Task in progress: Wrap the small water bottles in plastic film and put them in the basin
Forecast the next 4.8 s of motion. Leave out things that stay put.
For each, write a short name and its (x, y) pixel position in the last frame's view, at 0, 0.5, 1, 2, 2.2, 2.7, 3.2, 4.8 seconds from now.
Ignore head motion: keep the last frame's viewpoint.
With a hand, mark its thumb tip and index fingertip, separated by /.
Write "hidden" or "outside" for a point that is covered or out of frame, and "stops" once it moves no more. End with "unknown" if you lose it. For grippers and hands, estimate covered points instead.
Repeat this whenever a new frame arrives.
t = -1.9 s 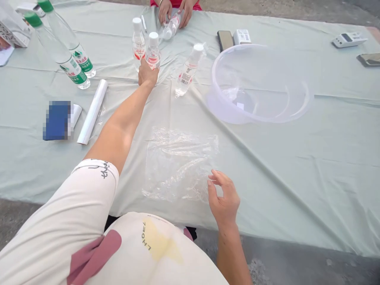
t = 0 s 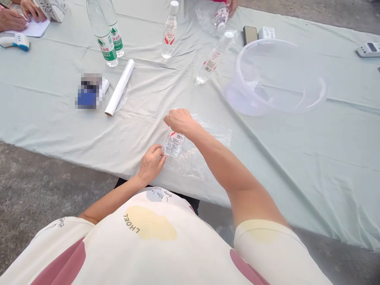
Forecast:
small red-label water bottle: (175, 141) (196, 141) (216, 142) (248, 157) (241, 161) (211, 159) (179, 131) outside
clear plastic film sheet: (199, 150) (207, 153) (218, 140) (241, 152) (235, 156) (210, 157) (180, 132) outside
clear plastic film sheet: (249, 87) (249, 87) (249, 87) (249, 87) (249, 87) (249, 87) (249, 87) (265, 88)
left hand: (163, 155)/(163, 158) (194, 169)/(196, 172) (214, 186)/(225, 174) (219, 163)/(220, 159) (232, 169)/(225, 166) (191, 166)/(191, 156) (159, 122)/(169, 133) (177, 132)/(183, 131)
right hand: (177, 124)/(170, 127) (207, 136)/(199, 133) (199, 147)/(206, 136) (229, 168)/(237, 162) (223, 168)/(227, 165) (231, 159)/(226, 154) (206, 128)/(204, 132) (271, 80)/(274, 77)

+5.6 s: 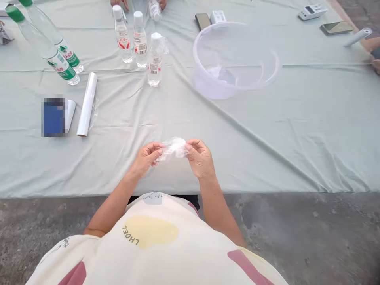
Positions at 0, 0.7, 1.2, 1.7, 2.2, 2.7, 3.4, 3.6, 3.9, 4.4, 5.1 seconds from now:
small red-label water bottle: (140, 41) (140, 41) (140, 41) (140, 41) (140, 41) (140, 41) (140, 41) (139, 50) (135, 67) (162, 142) (154, 144)
clear plastic film sheet: (173, 149) (181, 149) (162, 163) (162, 148) (162, 149) (176, 142) (180, 147) stops
left hand: (164, 151)/(163, 150) (173, 152)/(170, 155) (153, 147)/(153, 133) (144, 147)/(137, 132) (142, 145)/(146, 133) (154, 153)/(150, 133) (159, 154)/(153, 133) (158, 153)/(152, 133) (159, 155)/(147, 130) (130, 145)/(134, 139) (139, 166)/(141, 168)
right hand: (188, 145)/(189, 145) (201, 146)/(204, 143) (183, 149)/(183, 141) (186, 132)/(183, 134) (166, 141)/(174, 142) (220, 136)/(227, 132) (124, 26)/(127, 15) unknown

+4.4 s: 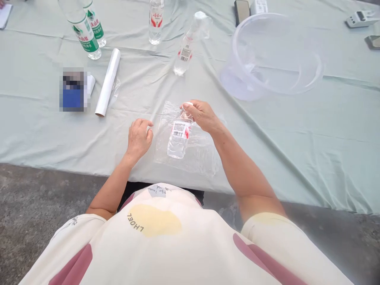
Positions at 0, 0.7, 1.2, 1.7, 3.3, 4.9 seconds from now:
small red-label water bottle: (180, 133) (169, 135) (173, 139) (189, 141) (212, 142) (207, 36)
clear plastic film sheet: (190, 142) (190, 142) (193, 143) (199, 140) (209, 136) (207, 39)
left hand: (149, 131)/(153, 126) (153, 154)/(156, 156) (163, 156)/(165, 159) (197, 172)/(196, 170) (212, 159)/(203, 141) (173, 117)/(176, 117)
right hand: (181, 103)/(184, 113) (168, 111)/(174, 113) (162, 135)/(164, 135) (203, 142)/(196, 135) (234, 147)/(223, 146) outside/(213, 17)

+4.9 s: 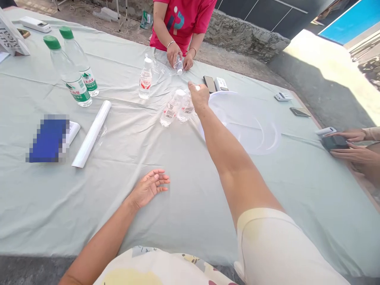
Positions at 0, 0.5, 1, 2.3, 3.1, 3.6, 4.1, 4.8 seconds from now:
small red-label water bottle: (178, 63) (178, 63) (178, 63) (178, 63) (178, 63) (178, 63) (159, 91) (164, 187)
clear plastic film sheet: (222, 126) (222, 126) (234, 108) (177, 193) (181, 207) stops
left hand: (159, 175)/(163, 172) (161, 174)/(164, 172) (161, 175)/(164, 172) (148, 199)/(146, 198) (158, 230)/(163, 197) (161, 225)/(160, 189) (154, 208)/(151, 183) (131, 206)/(132, 204)
right hand: (189, 81)/(191, 90) (230, 87)/(228, 92) (242, 113)/(238, 117) (211, 191)/(212, 187) (205, 178)/(204, 171) (164, 81)/(165, 67) (147, 92)/(146, 83) (166, 185)/(170, 185)

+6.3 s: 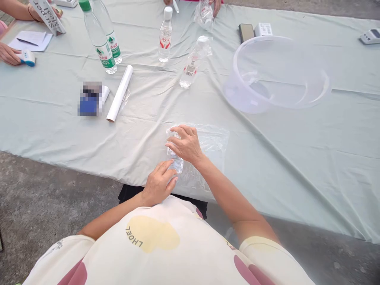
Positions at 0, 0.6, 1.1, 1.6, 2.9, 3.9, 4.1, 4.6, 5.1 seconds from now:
small red-label water bottle: (175, 152) (200, 155) (208, 162) (230, 167) (189, 141) (212, 94) (221, 62) (229, 15) (229, 15)
clear plastic film sheet: (199, 157) (213, 155) (215, 159) (226, 166) (197, 133) (213, 90) (221, 57) (224, 35) (224, 35)
left hand: (174, 176)/(176, 175) (204, 191)/(203, 188) (213, 208)/(222, 198) (215, 187)/(214, 189) (176, 139)/(178, 145) (174, 120)/(180, 117) (179, 125)/(185, 124) stops
right hand: (165, 143)/(169, 145) (215, 147)/(207, 145) (211, 144)/(218, 138) (242, 158)/(241, 150) (238, 149)/(236, 144) (235, 66)/(221, 86) (244, 21)/(229, 39) outside/(233, 19) (243, 67)/(247, 66)

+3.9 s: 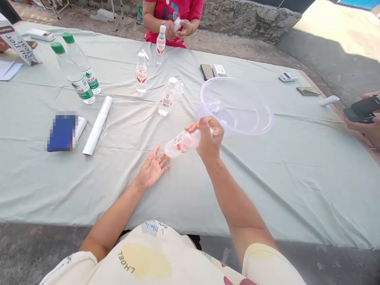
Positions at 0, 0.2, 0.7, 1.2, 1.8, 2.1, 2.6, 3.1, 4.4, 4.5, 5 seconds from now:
small red-label water bottle: (186, 142) (191, 104) (188, 70) stops
clear plastic film sheet: (215, 106) (215, 107) (214, 108) (214, 109) (180, 162) (171, 179) (171, 180) (161, 176) (172, 187) (177, 182) (169, 177)
clear plastic film sheet: (186, 142) (190, 103) (190, 90) stops
left hand: (156, 153)/(161, 147) (161, 157)/(167, 154) (162, 158)/(167, 156) (163, 159)/(168, 156) (170, 160)/(175, 162) (168, 168)/(163, 171) (169, 171)/(166, 174) (152, 160)/(145, 164) (153, 167)/(147, 158) (149, 166)/(143, 157) (157, 167)/(151, 173)
right hand: (203, 115)/(193, 126) (204, 75)/(195, 84) (196, 57)/(195, 68) (209, 103)/(212, 102) (186, 172)/(184, 161) (181, 189)/(176, 181) (187, 189)/(184, 188) (188, 200)/(183, 196) (172, 186)/(174, 174) (179, 180)/(181, 171) (183, 182)/(184, 170)

